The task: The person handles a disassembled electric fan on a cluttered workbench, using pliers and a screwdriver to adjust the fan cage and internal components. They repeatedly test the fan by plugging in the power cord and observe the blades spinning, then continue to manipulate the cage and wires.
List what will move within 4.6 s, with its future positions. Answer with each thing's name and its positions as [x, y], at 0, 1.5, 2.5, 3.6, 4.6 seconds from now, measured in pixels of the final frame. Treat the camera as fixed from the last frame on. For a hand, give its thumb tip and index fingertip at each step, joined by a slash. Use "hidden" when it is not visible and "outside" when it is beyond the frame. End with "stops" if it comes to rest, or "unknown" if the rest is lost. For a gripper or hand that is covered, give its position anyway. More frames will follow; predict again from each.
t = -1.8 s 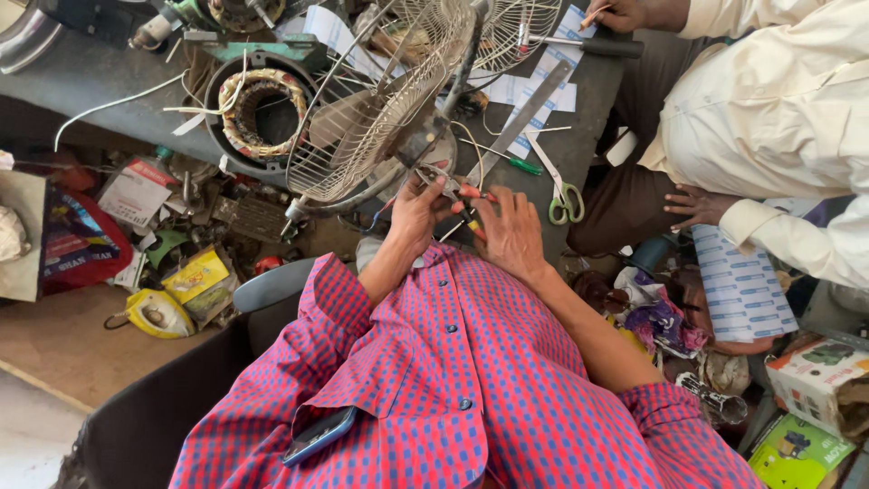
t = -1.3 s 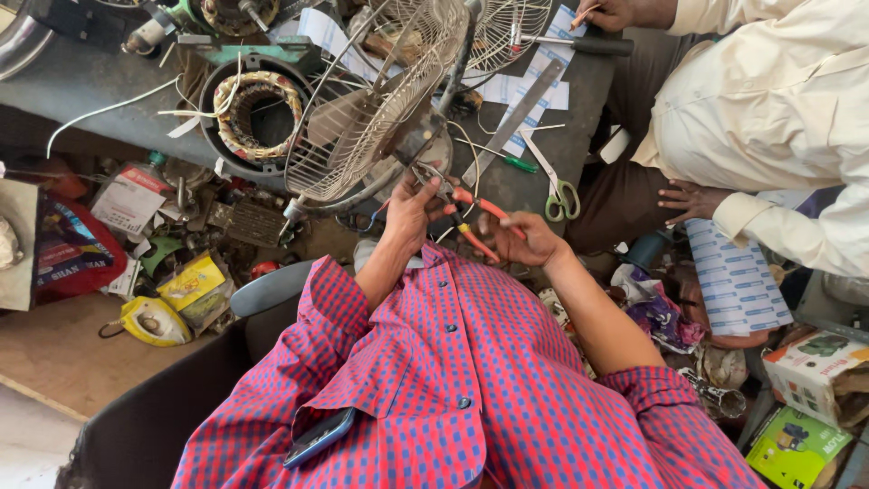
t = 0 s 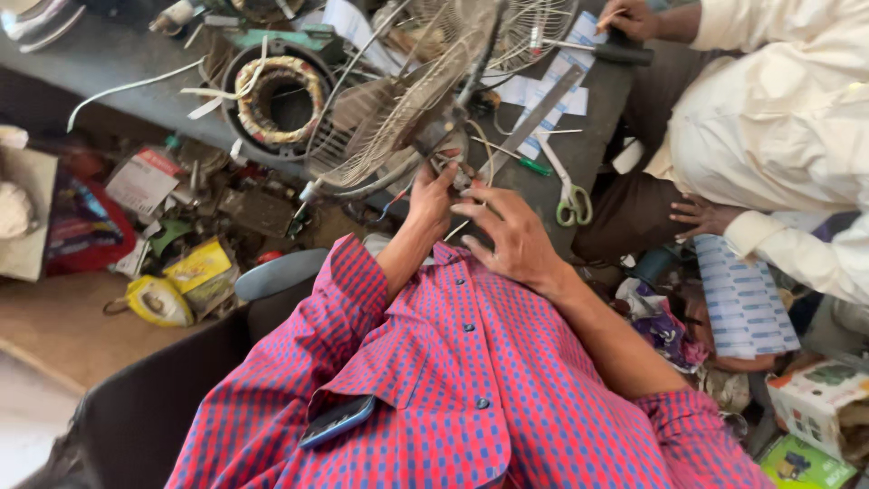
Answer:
table fan with wire cage and blades: [401, 109] [402, 95] [402, 95] [402, 95] [402, 81]
red-handled pliers: [464, 185] [409, 229] [401, 220] [549, 169] [548, 185]
left hand: [452, 158]/[455, 147] [428, 196]/[433, 192] [419, 189]/[424, 187] [589, 168]/[599, 158] [514, 139]/[511, 126]
right hand: [461, 239]/[454, 203] [309, 399]/[297, 397] [363, 374]/[366, 372] [563, 56]/[562, 43] [581, 198]/[546, 169]

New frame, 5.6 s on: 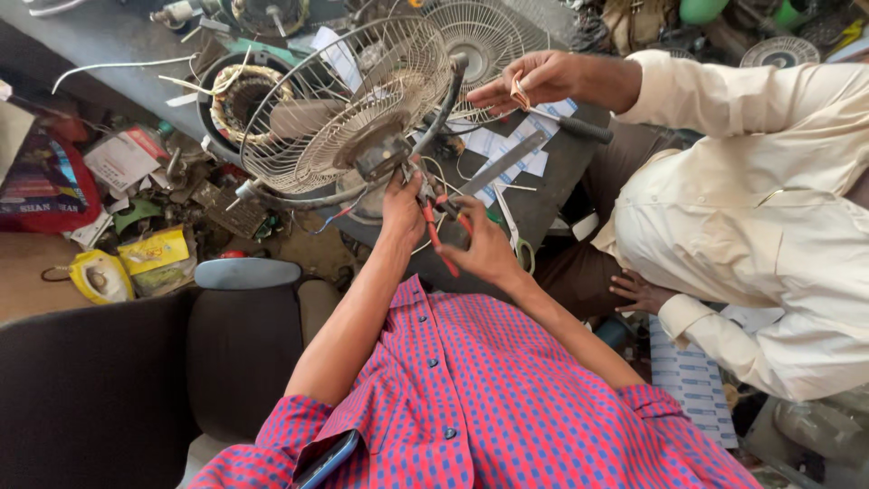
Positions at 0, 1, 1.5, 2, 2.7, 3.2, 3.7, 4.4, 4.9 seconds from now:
table fan with wire cage and blades: [358, 120] [361, 116] [357, 119] [356, 124] [354, 121] [357, 120] [358, 115] [332, 112] [344, 138]
red-handled pliers: [443, 224] [448, 216] [450, 230] [449, 228] [446, 229] [451, 232] [452, 228] [432, 223] [426, 210]
left hand: [418, 172]/[419, 155] [426, 166]/[425, 151] [422, 164]/[426, 154] [418, 164]/[425, 156] [420, 160]/[427, 156] [422, 162]/[431, 155] [423, 212]/[423, 198] [285, 36]/[305, 41] [323, 54]/[336, 68]
right hand: [452, 242]/[453, 216] [467, 231]/[463, 253] [480, 224]/[454, 226] [450, 256]/[466, 214] [443, 264]/[460, 222] [475, 233]/[462, 239] [463, 254]/[452, 244] [427, 229]/[432, 210] [399, 184]/[400, 165]

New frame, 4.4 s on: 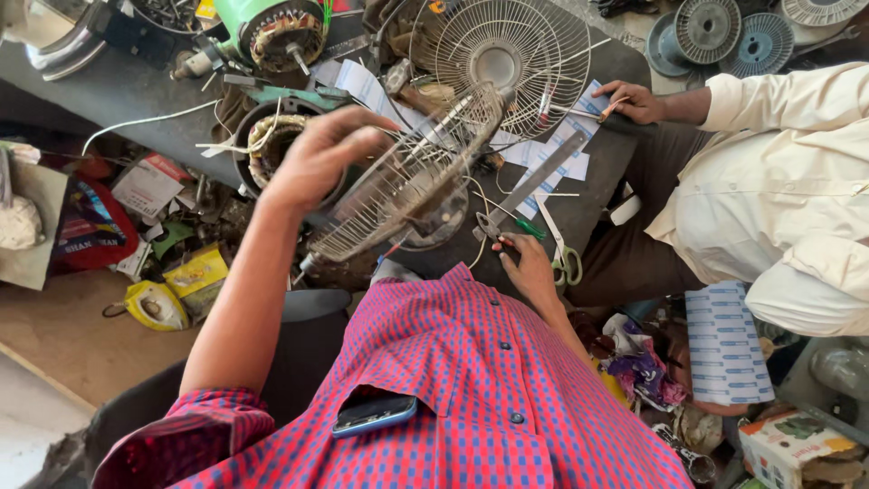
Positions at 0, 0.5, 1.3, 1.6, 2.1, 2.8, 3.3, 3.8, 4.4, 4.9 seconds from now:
table fan with wire cage and blades: [410, 177] [420, 193] [429, 216] [428, 212] [424, 211] [412, 193] [403, 191] [390, 182] stops
red-handled pliers: [494, 234] [495, 231] hidden hidden hidden [529, 255] stops
left hand: [377, 136]/[393, 131] [412, 139]/[421, 143] [451, 132]/[450, 144] [463, 139]/[445, 147] [470, 169]/[457, 138] [466, 170]/[455, 130] [456, 169]/[454, 134] [435, 156]/[439, 126] [447, 155]/[438, 115] [433, 155]/[445, 133]
right hand: [503, 257]/[505, 237] [481, 230]/[479, 209] [473, 233]/[470, 222] [473, 232]/[471, 224] [470, 229]/[473, 217] [470, 221]/[469, 213] [461, 225]/[468, 216] [455, 226]/[464, 218] [459, 213]/[457, 212] [453, 218]/[445, 226]

